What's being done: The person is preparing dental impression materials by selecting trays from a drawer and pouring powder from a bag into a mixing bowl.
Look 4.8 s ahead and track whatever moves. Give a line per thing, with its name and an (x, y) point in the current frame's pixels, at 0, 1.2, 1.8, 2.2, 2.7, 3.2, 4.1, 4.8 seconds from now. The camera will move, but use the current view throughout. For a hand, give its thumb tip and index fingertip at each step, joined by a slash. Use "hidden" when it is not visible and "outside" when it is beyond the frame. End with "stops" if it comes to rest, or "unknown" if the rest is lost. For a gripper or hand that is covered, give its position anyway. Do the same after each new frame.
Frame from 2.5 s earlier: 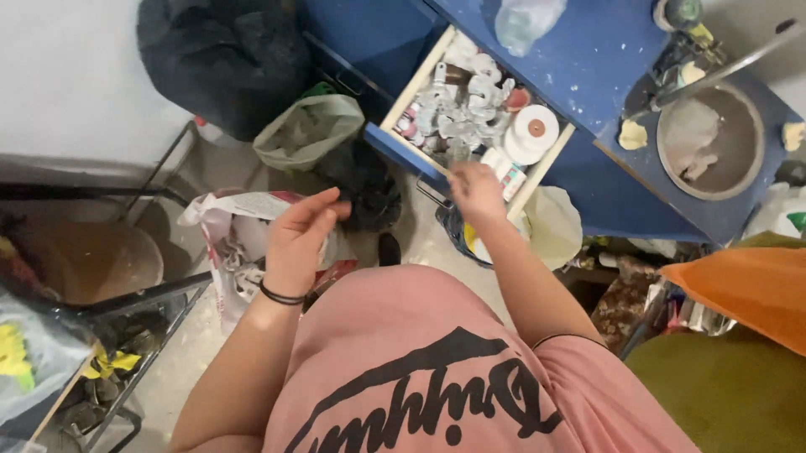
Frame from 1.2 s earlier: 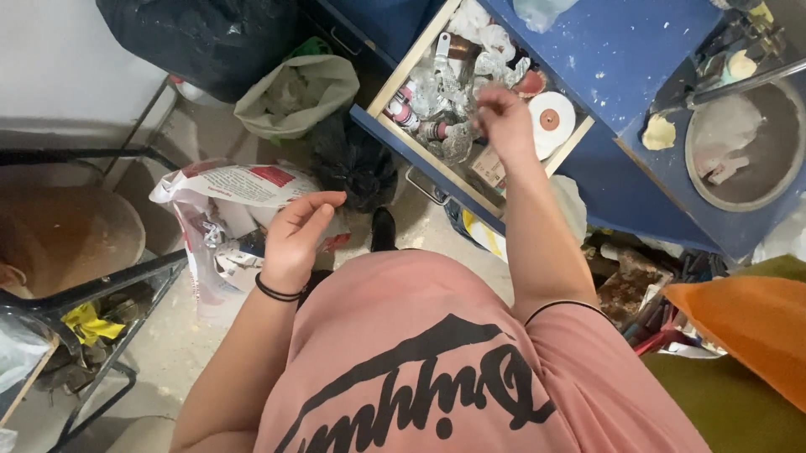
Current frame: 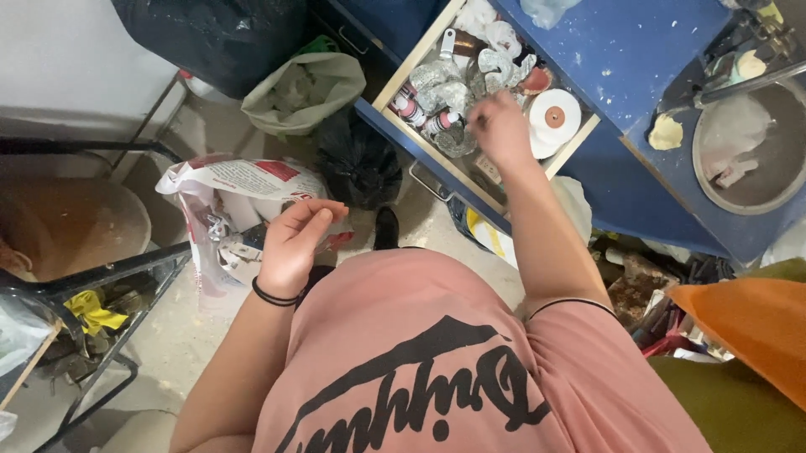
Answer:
blue cabinet drawer: (476, 108) (476, 108) (482, 96) (519, 64) stops
U-shaped metal impression tray: hidden (447, 164) (301, 234) (293, 240) (220, 241) (145, 261) (176, 268) (134, 291)
left hand: (327, 209)/(339, 205) (427, 179)/(417, 167) (288, 255)/(279, 259) (284, 258)/(276, 260) (235, 263)/(215, 288) (142, 281)/(148, 281) (146, 289)/(150, 290) (94, 295)/(114, 318)
right hand: (467, 126)/(470, 116) (457, 173)/(462, 165) (461, 176)/(452, 152) (434, 141)/(460, 93) (212, 236)/(211, 223) (114, 251)/(138, 239) (173, 238)/(189, 239) (131, 270)/(153, 270)

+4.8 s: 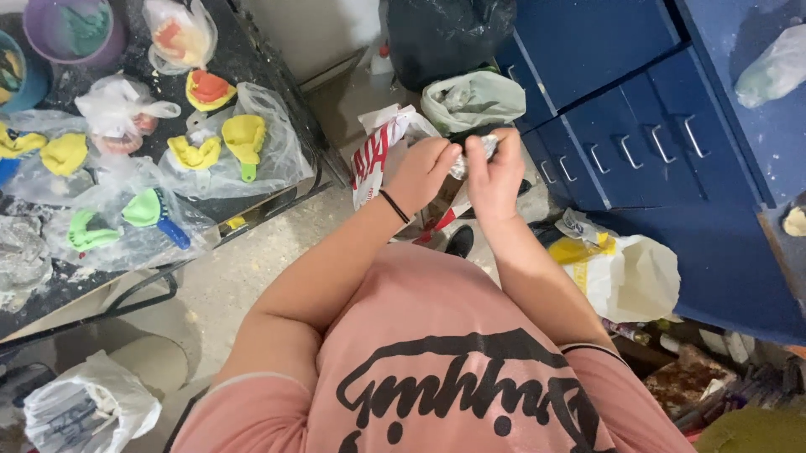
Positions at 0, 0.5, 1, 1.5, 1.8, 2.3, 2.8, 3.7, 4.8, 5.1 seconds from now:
U-shaped metal impression tray: (471, 154) (465, 156) (461, 154) (444, 158) (445, 147) (457, 155) (476, 168) (216, 238) outside outside
left hand: (456, 141)/(435, 171) (453, 152)/(435, 180) (461, 172)/(441, 182) (431, 144)/(419, 168) (425, 119)/(414, 153) (443, 138)/(442, 154) (464, 161)/(460, 167) (203, 239)/(199, 227) outside outside
right hand: (474, 138)/(487, 145) (487, 129)/(475, 137) (466, 146)/(475, 144) (463, 143)/(452, 164) (441, 165)/(447, 143) (456, 167)/(467, 154) (478, 178)/(486, 163) (230, 245)/(232, 252) (10, 267)/outside (85, 239)/(76, 232)

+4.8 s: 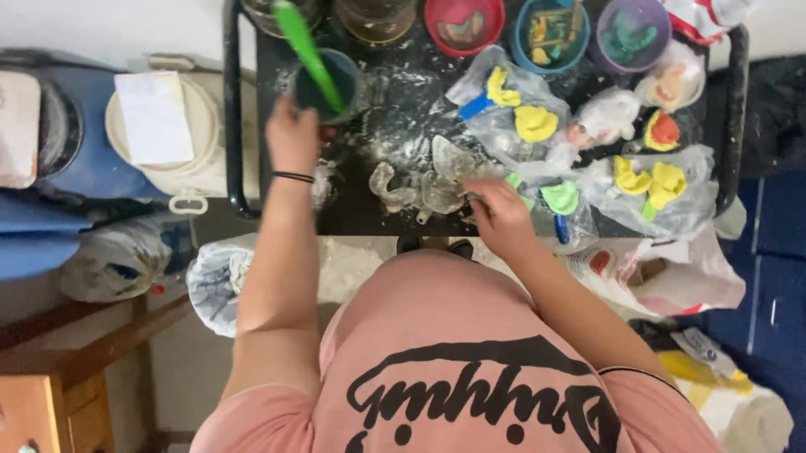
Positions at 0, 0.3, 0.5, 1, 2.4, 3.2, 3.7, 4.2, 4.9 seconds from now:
U-shaped metal impression tray: (393, 191) (393, 191) (386, 181) (369, 155) (364, 152) stops
perforated metal impression tray: (453, 159) (453, 159) (453, 159) (434, 123) (425, 114) stops
dark teal mixing bowl: (326, 86) (299, 73) stops
green spatula: (307, 53) (272, 48) stops
thin white plastic bag: (604, 118) (604, 118) (604, 118) (604, 118) (600, 116) (520, 207) (454, 177) (430, 173) (441, 170)
left hand: (322, 115)/(305, 93) (295, 108)/(263, 93) (400, 185)/(402, 161) (437, 164)/(455, 141) (516, 194)/(524, 171) (506, 196)/(524, 192) (443, 176)/(453, 170) (432, 174)/(434, 183) (410, 149)/(404, 145)
right hand: (473, 199)/(463, 184) (533, 207)/(530, 197) (529, 209)/(534, 198) (536, 230)/(546, 216) (632, 132)/(627, 104) (521, 215)/(530, 219) (482, 194)/(489, 180) (449, 179)/(450, 168) (464, 205)/(465, 199)

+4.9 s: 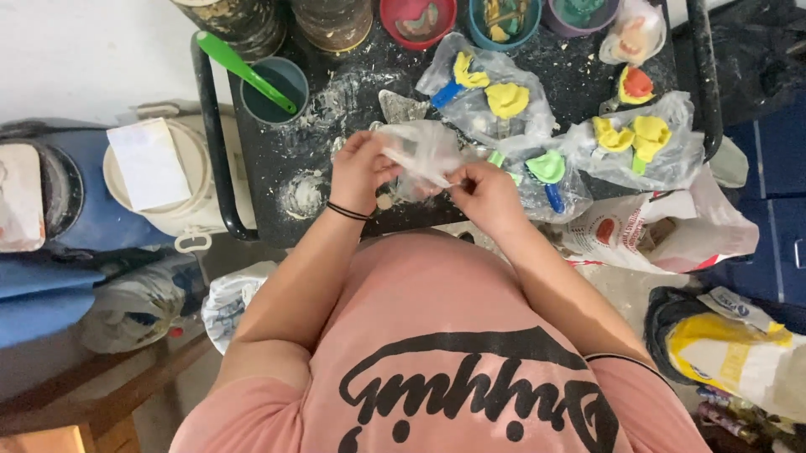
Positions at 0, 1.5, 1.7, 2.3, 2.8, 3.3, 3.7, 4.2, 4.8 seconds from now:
U-shaped metal impression tray: (348, 154) (348, 154) (348, 154) (348, 154) (348, 154) (348, 154) (348, 154) (348, 154) (377, 128)
dark teal mixing bowl: (275, 91) (275, 91) (275, 91) (275, 91) (275, 91) (275, 91) (271, 84) (329, 55) (331, 60)
green spatula: (243, 70) (243, 70) (243, 70) (243, 70) (243, 70) (243, 70) (240, 64) (302, 32) (304, 38)
thin white plastic bag: (422, 157) (456, 159) (462, 149) (401, 162) (272, 157) (256, 148) (267, 151) (280, 120) (278, 130)
orange dental mold: hidden (483, 146) (503, 142) (455, 150) (289, 167) (286, 155) (276, 153) (278, 116) (282, 123)
left hand: (389, 142)/(383, 140) (446, 207)/(450, 134) (439, 175)/(454, 127) (375, 189)/(369, 148) (275, 191)/(274, 175) (269, 195)/(265, 188) (282, 187)/(292, 160) (298, 161)/(291, 121) (374, 178)/(383, 142)
right hand: (451, 187)/(450, 180) (497, 156)/(492, 145) (515, 160)/(512, 148) (467, 175)/(470, 155) (304, 178)/(303, 162) (293, 165)/(294, 146) (299, 120)/(292, 106) (365, 91)/(350, 54) (393, 164)/(384, 131)

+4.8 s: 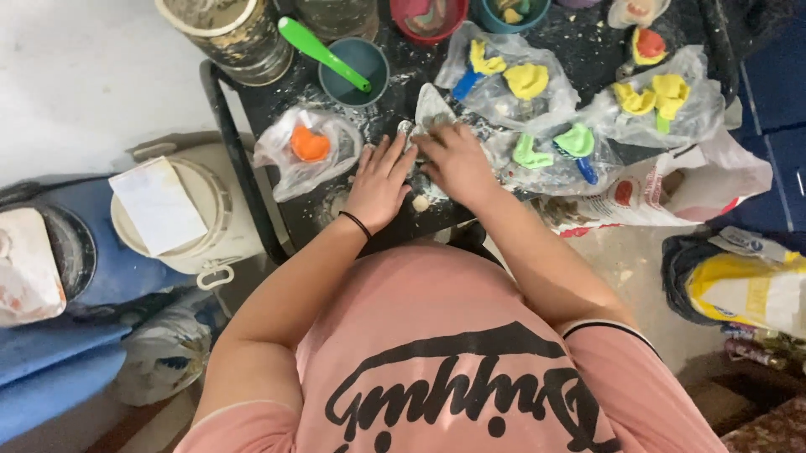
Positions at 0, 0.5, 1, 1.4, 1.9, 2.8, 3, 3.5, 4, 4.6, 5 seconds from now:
U-shaped metal impression tray: (405, 133) (383, 156) stops
yellow impression in blue-handled tray: (482, 62) (482, 62) (505, 68) (555, 32) stops
yellow dental impression: (526, 81) (526, 81) (551, 58) (591, 40) stops
clear plastic bag: (508, 82) (509, 76) (528, 70) (571, 49) (581, 47) stops
green U-shaped impression tray: (530, 152) (530, 152) (530, 152) (530, 152) (530, 152) (530, 152) (530, 152) (530, 152) (530, 152) (540, 153) (554, 100)
green impression in blue-handled tray: (576, 142) (576, 142) (576, 142) (576, 142) (576, 142) (576, 142) (576, 142) (576, 142) (576, 142) (578, 144) (582, 113)
clear plastic sheet: (558, 160) (558, 160) (558, 160) (558, 160) (558, 160) (558, 160) (558, 160) (558, 160) (558, 160) (563, 157) (566, 125)
yellow impression with red wax: (649, 45) (649, 45) (649, 45) (649, 45) (649, 45) (665, 39) stops
small bag with pink denture mold: (637, 10) (637, 10) (637, 10) (637, 10) (637, 10) (637, 10) (637, 10) outside outside stops
left hand: (408, 184)/(415, 147) (460, 147)/(467, 109) (478, 95)/(483, 82) (545, 70)/(536, 35) (547, 124)/(554, 85) (532, 183)/(535, 152) (527, 185)/(528, 155) (533, 186)/(532, 156) (528, 192)/(528, 170) (539, 167)/(539, 124) (541, 105)/(565, 76)
right hand: (426, 167)/(414, 135) (569, 116)/(572, 102) (607, 53)/(593, 46) (627, 52)/(616, 29) (710, 37)/(706, 13) (654, 63)/(693, 6) (652, 63)/(692, 5) outside outside (605, 174)/(604, 139) (586, 148)/(604, 111)

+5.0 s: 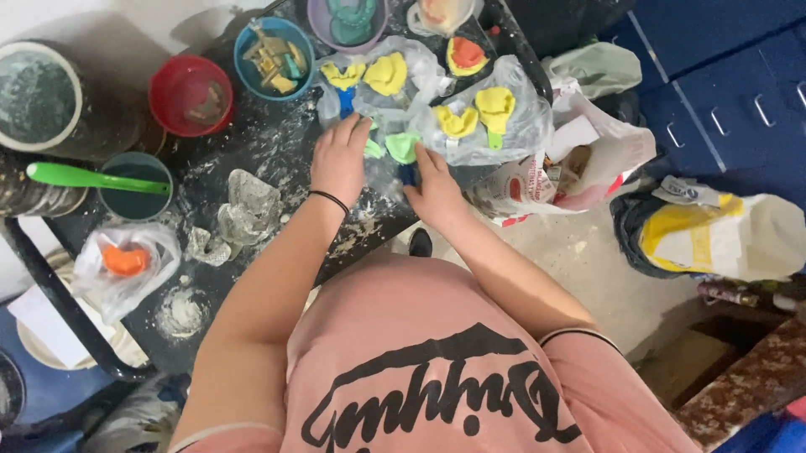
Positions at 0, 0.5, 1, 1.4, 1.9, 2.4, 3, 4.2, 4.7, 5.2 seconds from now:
green U-shaped impression tray: (371, 143) (357, 134) (369, 136) stops
red mixing bowl with white residue: hidden hidden hidden hidden hidden hidden outside (667, 208) (543, 443) outside
left hand: (357, 153)/(366, 122) (398, 194)/(412, 159) (435, 203)/(443, 175) (456, 223)/(467, 200) (458, 310)/(454, 297) (562, 239)/(562, 226) outside/(799, 62) (744, 245)/(676, 196) outside/(509, 440) outside/(345, 451)
right hand: (406, 188)/(418, 146) (478, 168)/(480, 149) (491, 173)/(490, 151) (582, 176)/(580, 175) (712, 198)/(716, 208) outside outside (751, 212)/(748, 210) (538, 311)/(534, 305) (252, 221)/(247, 215)

